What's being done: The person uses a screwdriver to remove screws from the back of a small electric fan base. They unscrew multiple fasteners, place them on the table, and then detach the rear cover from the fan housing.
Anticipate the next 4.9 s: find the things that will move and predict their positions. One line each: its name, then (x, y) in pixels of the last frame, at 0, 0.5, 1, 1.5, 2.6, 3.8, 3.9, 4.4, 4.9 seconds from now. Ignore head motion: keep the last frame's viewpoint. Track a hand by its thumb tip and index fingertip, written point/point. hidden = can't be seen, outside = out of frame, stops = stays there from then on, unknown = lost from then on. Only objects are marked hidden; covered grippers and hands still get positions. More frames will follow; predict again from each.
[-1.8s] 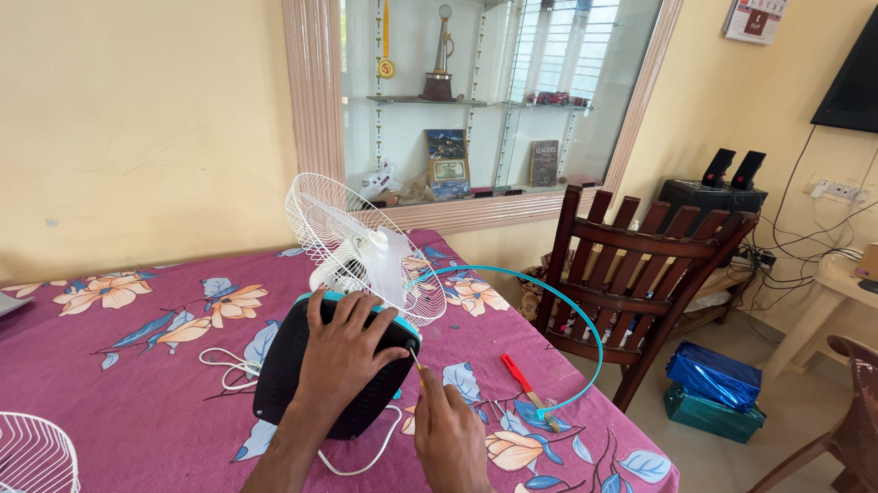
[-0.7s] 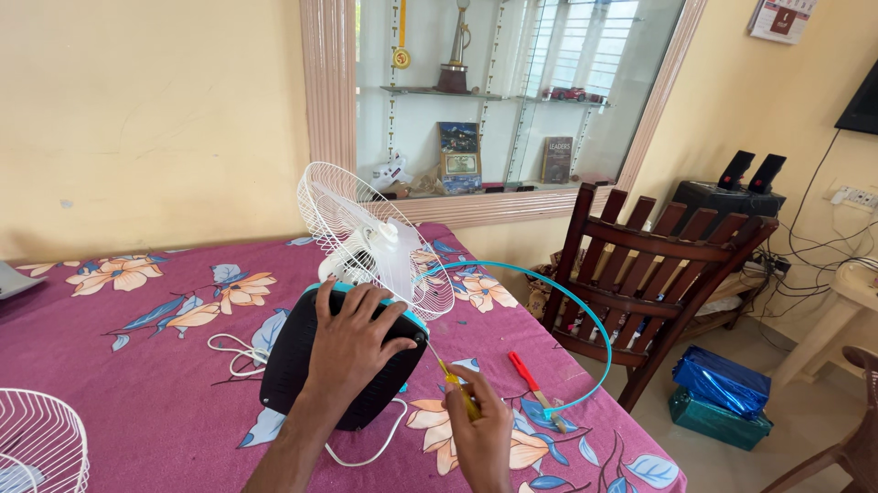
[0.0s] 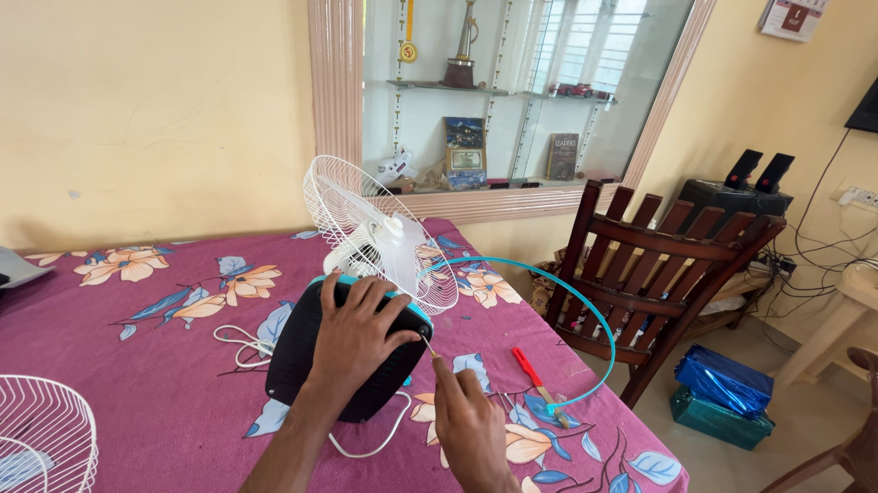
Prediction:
yellow-handled screwdriver: (443, 368) (436, 370) (437, 374) (458, 377) (447, 363) (452, 370) (456, 371) (448, 370) (439, 363)
right hand: (436, 382)/(437, 359) (433, 373)/(433, 357) (445, 367)/(434, 357) (467, 381)/(456, 370) (444, 380)/(447, 358) (455, 375)/(445, 362) (451, 377)/(452, 360) (444, 380)/(447, 354) (433, 383)/(440, 356)

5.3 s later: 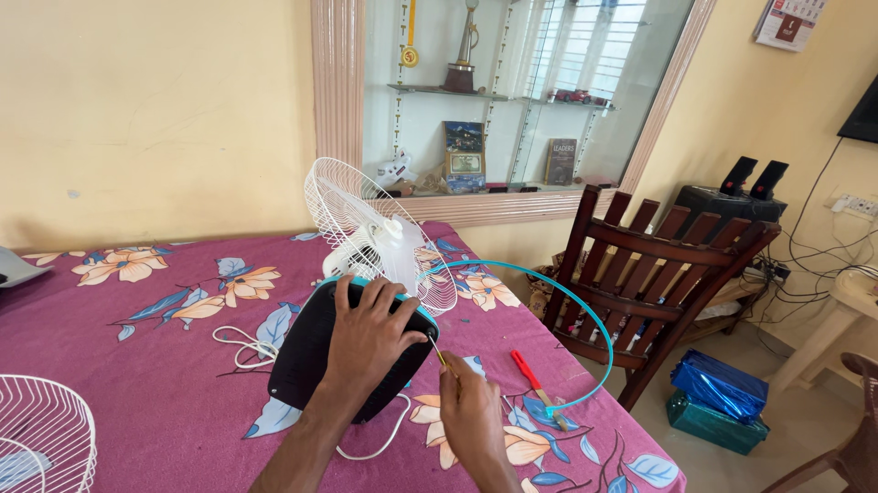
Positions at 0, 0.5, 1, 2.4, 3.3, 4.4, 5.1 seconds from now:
teal and white table fan: (365, 277) (372, 278) (372, 279) (352, 294) (335, 297) (343, 293) (324, 296)
yellow-handled screwdriver: (444, 367) (454, 376) (474, 421) (467, 442) stops
left hand: (425, 341)/(413, 302) (423, 341)/(414, 300) (405, 345)/(390, 275) (266, 383)/(236, 367) (267, 390)/(199, 374) (328, 395)/(241, 361) (268, 400)/(185, 357)
right hand: (446, 372)/(444, 359) (467, 377)/(441, 368) (468, 426)/(473, 411) (368, 401)/(364, 373) (421, 375)/(419, 353) (425, 338)/(420, 341) (403, 343)/(398, 338)

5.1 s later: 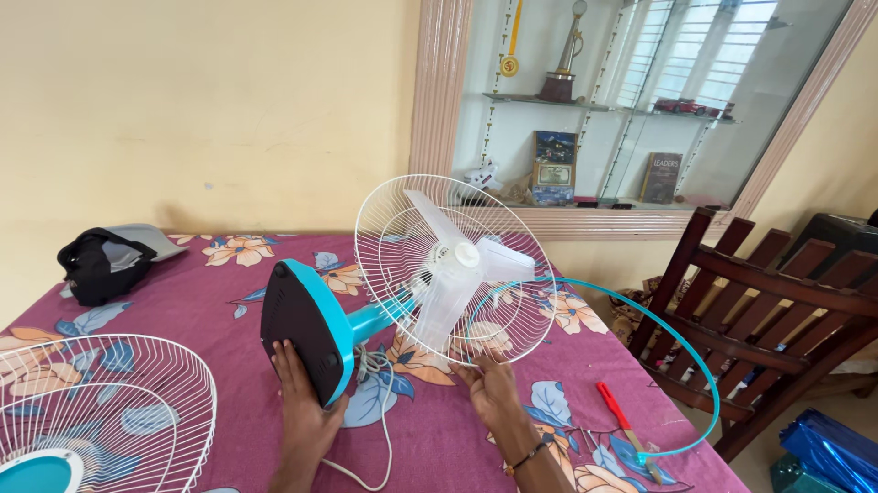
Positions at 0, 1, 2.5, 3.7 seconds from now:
teal and white table fan: (406, 299) (413, 324) (393, 335) (373, 343)
left hand: (348, 392)/(283, 342) (284, 391)/(253, 372) (322, 360)/(338, 358) (380, 370)/(360, 344)
right hand: (477, 355)/(472, 349) (437, 411)/(449, 411) (567, 358)/(597, 357) (540, 408)/(559, 392)

